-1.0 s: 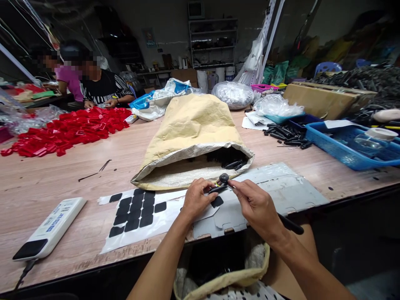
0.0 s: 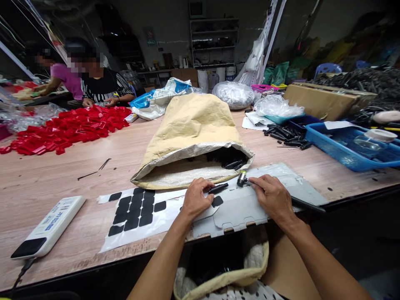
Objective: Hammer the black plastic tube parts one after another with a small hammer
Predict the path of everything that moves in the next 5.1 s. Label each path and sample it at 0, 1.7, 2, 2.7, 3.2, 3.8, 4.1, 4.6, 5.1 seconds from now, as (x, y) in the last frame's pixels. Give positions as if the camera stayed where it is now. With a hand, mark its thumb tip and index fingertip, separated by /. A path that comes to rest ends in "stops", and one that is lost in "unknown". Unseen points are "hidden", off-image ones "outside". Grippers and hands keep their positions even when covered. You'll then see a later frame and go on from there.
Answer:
small hammer with black handle: (279, 194) (280, 194) (280, 195) (281, 195) (280, 196) (259, 203) (262, 203) (276, 198) (280, 194)
left hand: (210, 196)/(215, 189) (193, 158)/(189, 160) (192, 163)/(187, 165) (213, 197)/(212, 189) (215, 195)/(215, 190) (215, 195)/(218, 189) (215, 195)/(218, 189) (215, 192)/(217, 189) (213, 186)/(215, 192)
right hand: (255, 184)/(249, 179) (255, 184)/(250, 180) (255, 184)/(250, 179) (255, 184)/(250, 179) (256, 183)/(250, 178) (237, 191)/(226, 181) (239, 190)/(228, 181) (250, 182)/(243, 175) (255, 184)/(250, 179)

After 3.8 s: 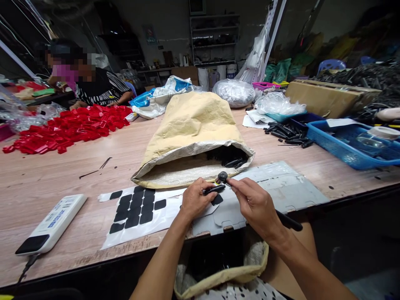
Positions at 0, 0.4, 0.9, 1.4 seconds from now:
small hammer with black handle: (259, 202) (261, 201) (275, 197) (280, 192)
left hand: (215, 193)/(217, 187) (215, 193)/(218, 188) (215, 191)/(217, 188) (212, 185)/(215, 191)
right hand: (236, 189)/(226, 179) (239, 188)/(227, 179) (250, 181)/(243, 173) (254, 182)/(250, 178)

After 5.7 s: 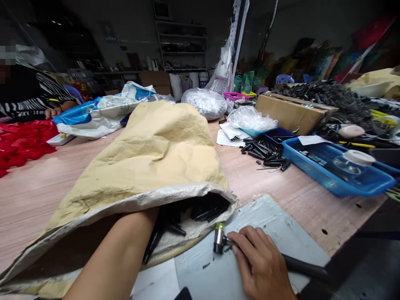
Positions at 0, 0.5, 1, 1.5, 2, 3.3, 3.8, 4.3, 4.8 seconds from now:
small hammer with black handle: (269, 256) (272, 260) (275, 261) (275, 263) outside outside (287, 288) (292, 291) (290, 290)
black plastic tube part: hidden hidden outside (186, 294) (178, 287) (182, 294) outside hidden hidden
right hand: (238, 247)/(229, 237) (237, 246)/(229, 237) (237, 246)/(230, 237) (237, 247)/(231, 237) (245, 278)/(233, 257) (241, 293)/(227, 268) (246, 253)/(238, 239) stops

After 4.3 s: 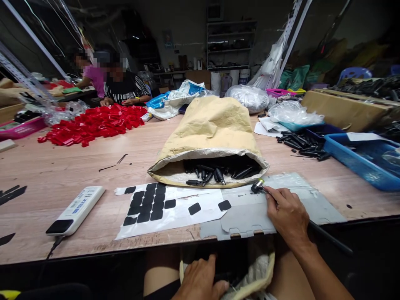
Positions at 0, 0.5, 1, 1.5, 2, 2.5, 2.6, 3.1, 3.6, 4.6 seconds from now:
small hammer with black handle: (301, 217) (300, 217) (300, 217) (300, 217) (270, 223) (273, 224) (270, 227) (302, 211) stops
black plastic tube part: (195, 182) (195, 183) (219, 197) (224, 198) (224, 199) (226, 198) (223, 199) (226, 199) (246, 236) hidden
left hand: (224, 290)/(221, 261) (190, 187)/(194, 178) (214, 201)/(215, 198) (221, 203)/(220, 199) (223, 203)/(223, 197) (223, 203)/(223, 198) (222, 203)/(222, 197) (224, 202)/(223, 198) (236, 236)/(239, 235) (204, 171)/(206, 166)
right hand: (270, 194)/(266, 187) (270, 195)/(266, 187) (271, 195)/(266, 187) (273, 194)/(267, 186) (246, 204)/(237, 192) (250, 204)/(239, 191) (248, 206)/(237, 194) (274, 191)/(267, 184) stops

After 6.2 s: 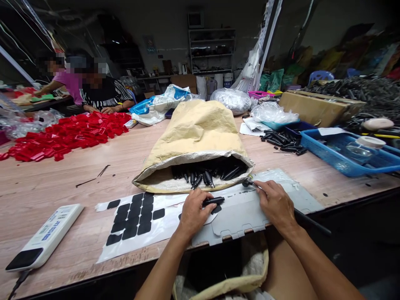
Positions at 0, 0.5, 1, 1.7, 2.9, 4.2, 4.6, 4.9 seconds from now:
small hammer with black handle: (286, 207) (258, 220) (259, 225) (286, 204) (286, 203) (260, 222) (285, 204) (282, 202)
black plastic tube part: (209, 178) (209, 178) (209, 178) (209, 178) (212, 196) (211, 203) (213, 202) (214, 202)
left hand: (214, 204)/(214, 199) (215, 205)/(216, 200) (214, 205)/(215, 201) (219, 210)/(219, 209) (213, 198)/(211, 198) (214, 205)/(215, 202) stops
right hand: (261, 189)/(255, 182) (235, 204)/(225, 193) (238, 205)/(227, 196) (259, 188)/(254, 182) (259, 188)/(254, 182) (239, 205)/(227, 195) (257, 188)/(250, 182) (256, 190)/(250, 185)

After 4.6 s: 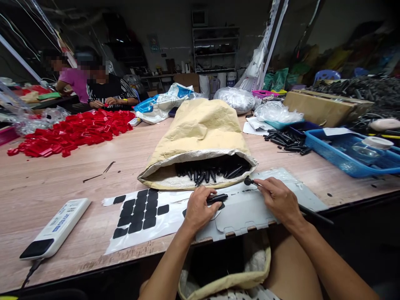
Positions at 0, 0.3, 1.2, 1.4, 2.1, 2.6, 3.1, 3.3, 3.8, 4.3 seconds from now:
black plastic tube part: (200, 178) (200, 178) (200, 178) (197, 177) (216, 199) stops
left hand: (218, 202)/(218, 195) (219, 200)/(219, 196) (205, 184)/(204, 184) (201, 178)/(198, 181) (217, 202)/(216, 198) stops

